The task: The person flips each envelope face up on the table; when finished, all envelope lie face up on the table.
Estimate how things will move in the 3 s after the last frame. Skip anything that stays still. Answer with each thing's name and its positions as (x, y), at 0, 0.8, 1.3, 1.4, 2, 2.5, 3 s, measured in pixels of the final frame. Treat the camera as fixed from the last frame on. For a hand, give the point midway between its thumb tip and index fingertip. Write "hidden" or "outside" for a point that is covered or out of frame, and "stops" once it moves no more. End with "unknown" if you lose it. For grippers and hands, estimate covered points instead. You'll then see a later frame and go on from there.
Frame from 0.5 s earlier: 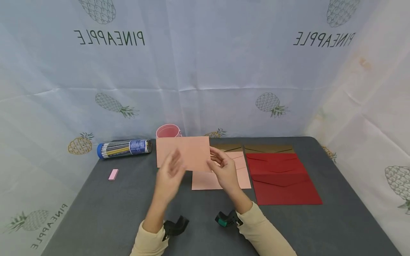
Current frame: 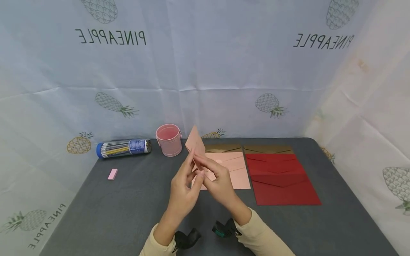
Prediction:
pink envelope: (196, 148) (213, 160) (210, 166) (209, 167) (215, 173) (221, 186) (220, 188)
left hand: (197, 163) (187, 160) (181, 164) (181, 164) (188, 171) (193, 183) (192, 185)
right hand: (195, 165) (233, 153) (236, 158) (235, 159) (238, 166) (247, 180) (244, 182)

